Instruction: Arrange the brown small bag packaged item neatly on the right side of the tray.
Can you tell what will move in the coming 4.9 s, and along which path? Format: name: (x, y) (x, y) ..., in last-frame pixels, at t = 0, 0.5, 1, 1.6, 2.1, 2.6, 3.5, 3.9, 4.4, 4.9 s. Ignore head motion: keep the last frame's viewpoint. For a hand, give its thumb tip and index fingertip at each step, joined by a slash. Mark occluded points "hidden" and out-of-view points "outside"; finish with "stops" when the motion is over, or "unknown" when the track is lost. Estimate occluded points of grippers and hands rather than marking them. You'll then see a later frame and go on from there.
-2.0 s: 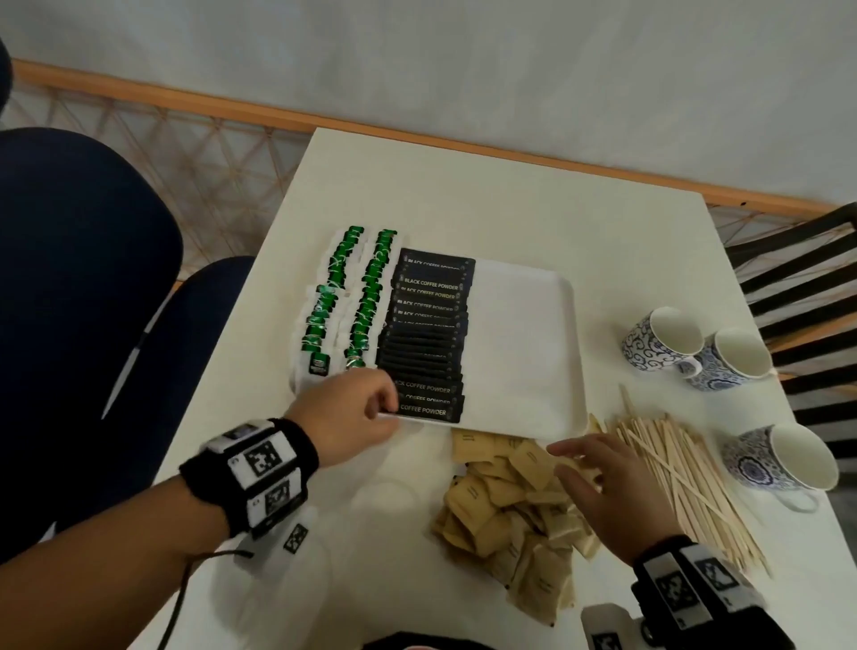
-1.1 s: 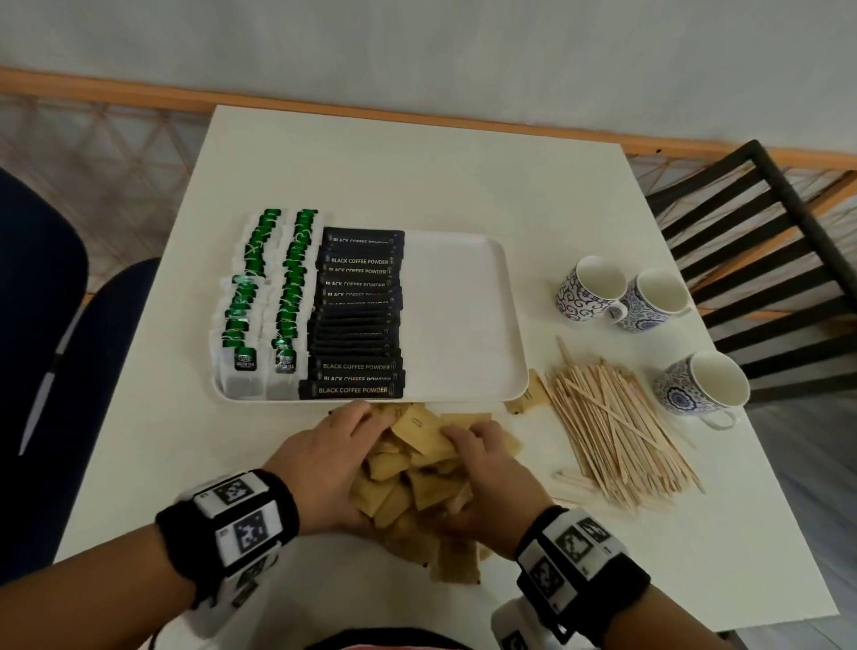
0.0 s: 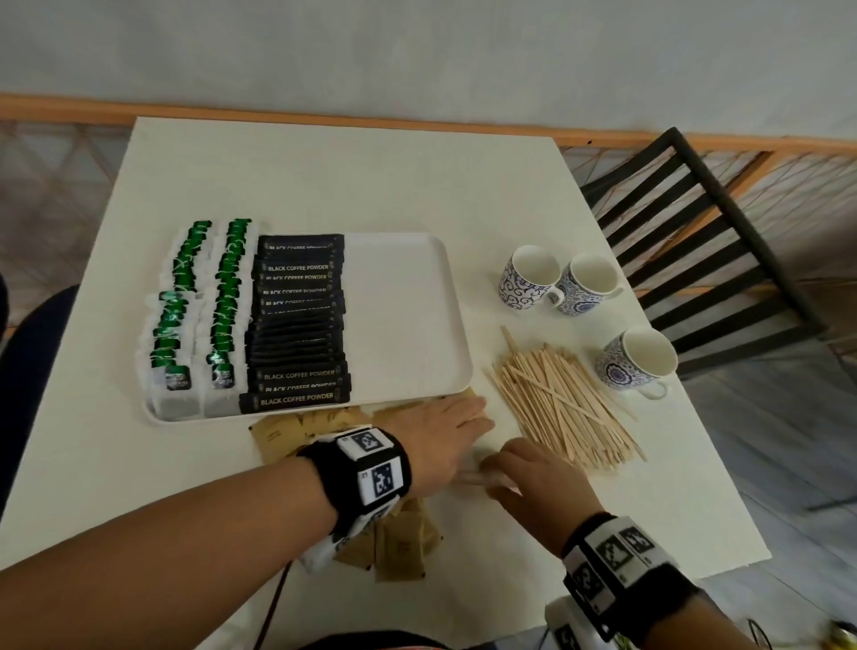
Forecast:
pile of brown sugar packets: (382, 529) (375, 523) (367, 490) (374, 485) (370, 491) (373, 507) stops
handful of brown sugar packets: hidden hidden hidden hidden hidden (344, 433) (340, 438) (345, 433) (345, 404) (325, 358)
few wooden stir sticks: (475, 476) (474, 442) hidden hidden (491, 443) hidden hidden hidden hidden hidden
left hand: (464, 443)/(497, 408) (421, 489)/(445, 435) (310, 535)/(324, 417) (320, 482)/(345, 412) (317, 476)/(342, 417) (321, 427)/(347, 410) (341, 456)/(347, 421) (341, 452)/(347, 426) (348, 424)/(354, 383) (337, 348)/(338, 331)
right hand: (489, 507)/(482, 483) (510, 439)/(502, 437) (437, 488)/(423, 434) (415, 449)/(394, 415) (339, 488)/(348, 413) (363, 432)/(343, 404) (355, 452)/(337, 404) (357, 439)/(339, 410) (361, 411)/(357, 396) (365, 344)/(354, 330)

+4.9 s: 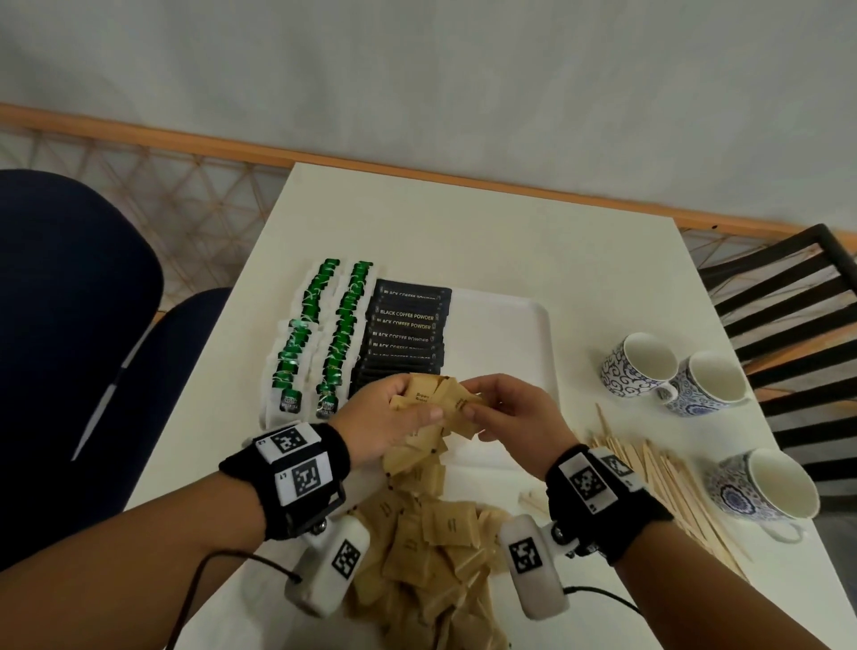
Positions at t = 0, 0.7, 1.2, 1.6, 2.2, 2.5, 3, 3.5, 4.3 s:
handful of brown sugar packets: (426, 415) (440, 374) (421, 343) (420, 331) (425, 330) (432, 329) (426, 324) (420, 326) (431, 337)
brown sugar packet: hidden hidden (484, 319) (467, 292) (464, 290) (465, 274) stops
brown sugar packet: hidden hidden hidden hidden hidden hidden (445, 322) (467, 301) (463, 296)
left hand: (440, 409)/(443, 391) (454, 370)/(451, 350) (433, 332)/(428, 321) (419, 342)/(426, 316) (432, 330)/(427, 310) (443, 325)/(437, 312) (432, 311)/(434, 303) (426, 313)/(427, 302) (442, 329)/(436, 316)
right hand: (466, 409)/(459, 393) (468, 370)/(463, 335) (489, 321)/(483, 324) (477, 289)/(479, 298) (473, 291)/(489, 308) (461, 298)/(456, 306) (459, 330)/(451, 327) (479, 311)/(474, 313) (460, 289)/(459, 297)

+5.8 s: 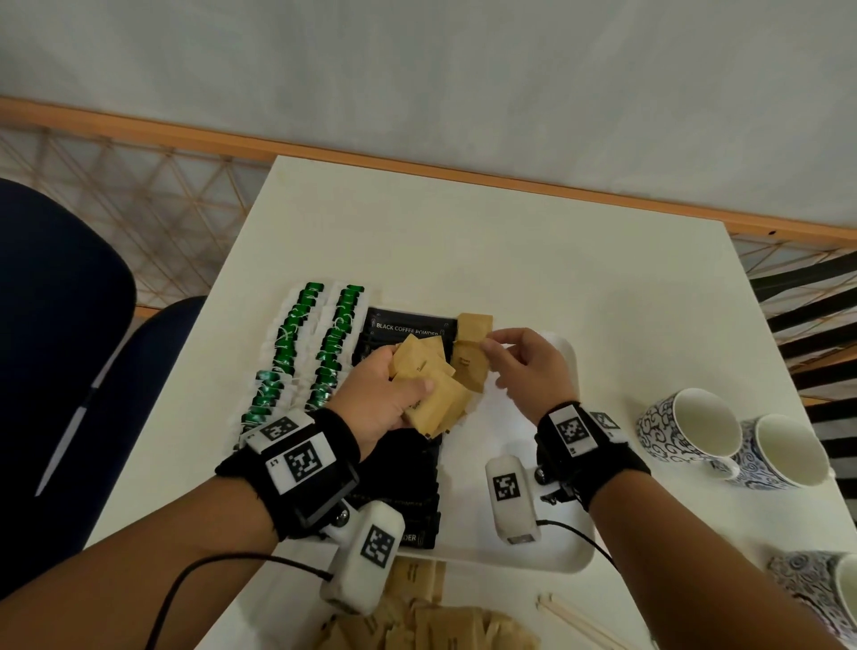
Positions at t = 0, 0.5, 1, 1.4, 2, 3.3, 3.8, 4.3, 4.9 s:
handful of brown sugar packets: (430, 383) (414, 374) (420, 387) (413, 380) (420, 381) (411, 377) (421, 385) (413, 372) (404, 376)
brown sugar packet: hidden (461, 392) (470, 395) (472, 381) (470, 377) (469, 365) (469, 365) (469, 365) hidden
brown sugar packet: hidden hidden hidden hidden hidden hidden (439, 402) (466, 417) (474, 418)
left hand: (430, 382)/(426, 357) (422, 368)/(415, 348) (431, 390)/(425, 357) (413, 378)/(406, 348) (419, 379)/(411, 350) (410, 397)/(409, 356) (431, 398)/(415, 362) (409, 374)/(419, 362) (401, 377)/(411, 362)
right hand: (484, 339)/(488, 340) (473, 382)/(470, 379) (465, 374)/(462, 373) (483, 363)/(486, 363) (474, 361)/(491, 357) (471, 384)/(485, 384) (481, 363)/(494, 367) (474, 403)/(474, 405) (485, 404)/(491, 406)

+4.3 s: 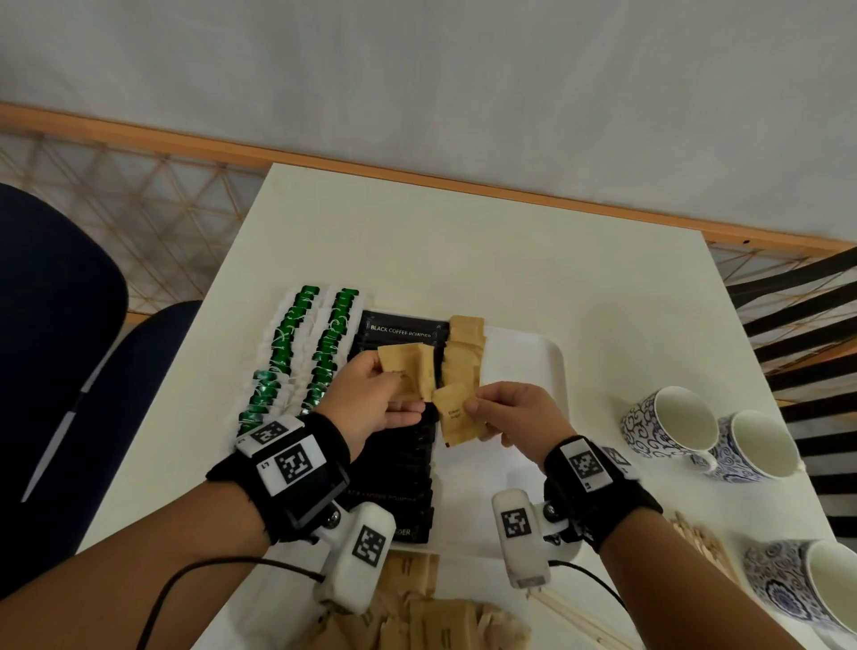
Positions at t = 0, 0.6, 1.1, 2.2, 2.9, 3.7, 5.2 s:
handful of brown sugar packets: (407, 371) (398, 376) (409, 387) (424, 387) (395, 380) (408, 388) hidden
brown sugar packet: hidden hidden hidden (440, 367) (470, 460) (461, 434) hidden
left hand: (403, 374)/(413, 362) (395, 376)/(405, 362) (406, 386)/(415, 373) (433, 384)/(428, 360) (390, 384)/(399, 347) (394, 394)/(405, 353) (438, 421)/(443, 402)
right hand: (466, 401)/(466, 404) (476, 403)/(482, 405) (453, 383)/(474, 373) (444, 384)/(451, 348) (481, 444)/(486, 446) (477, 426)/(483, 425) (458, 446)/(485, 427)

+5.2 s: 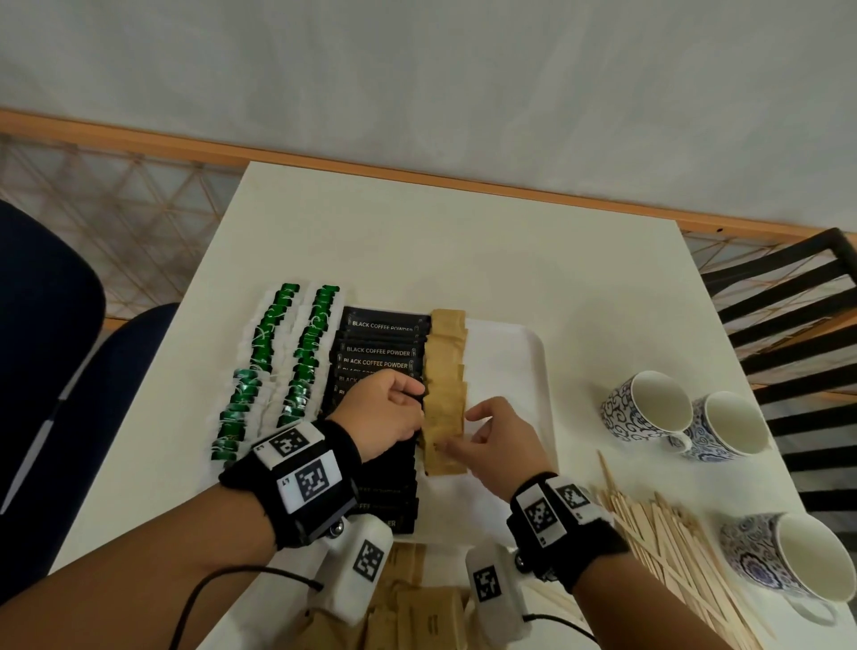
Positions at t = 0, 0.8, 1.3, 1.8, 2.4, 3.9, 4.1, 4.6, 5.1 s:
handful of brown sugar packets: hidden hidden hidden hidden (413, 617) (375, 555) (374, 569) (401, 576) (399, 526)
left hand: (421, 413)/(425, 394) (424, 412)/(430, 401) outside/(395, 583) outside/(417, 584) outside/(398, 606) (384, 575)/(404, 527) (365, 581)/(404, 550) (390, 548)/(417, 540) (415, 549)/(413, 496)
right hand: (441, 437)/(468, 418) (450, 451)/(465, 420) (456, 638)/(458, 573) outside/(425, 589) (431, 627)/(423, 592) outside/(391, 630) outside/(409, 612) (416, 569)/(419, 556) (430, 511)/(436, 497)

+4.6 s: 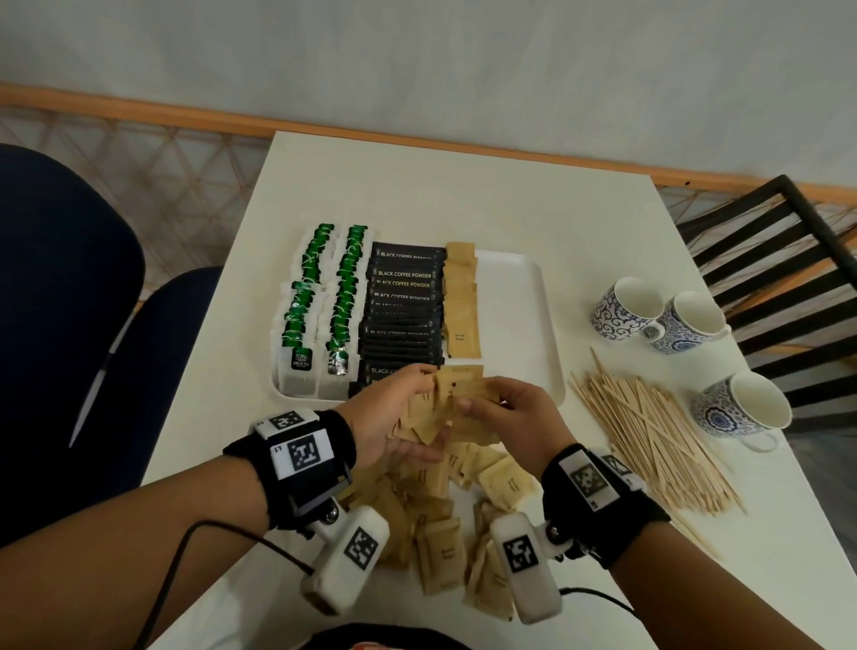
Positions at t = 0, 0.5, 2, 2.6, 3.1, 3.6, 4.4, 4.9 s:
handful of brown sugar packets: (445, 406) (440, 373) (400, 331) (414, 336) (405, 337) (413, 335) (408, 336) (424, 338)
brown sugar packet: hidden hidden hidden hidden (481, 327) (445, 332) (462, 348) (462, 357)
left hand: (435, 385)/(455, 381) (455, 381)/(448, 355) (416, 327)/(411, 323) (432, 340)/(421, 328) (412, 328)/(421, 325) (441, 346)/(434, 330) (411, 325)/(413, 323) (434, 333)/(424, 326)
right hand: (456, 400)/(456, 394) (464, 358)/(467, 353) (468, 336)/(484, 343) (471, 321)/(481, 318) (480, 331)/(479, 329) (438, 369)/(433, 347) (462, 343)/(459, 330) (463, 322)/(461, 316)

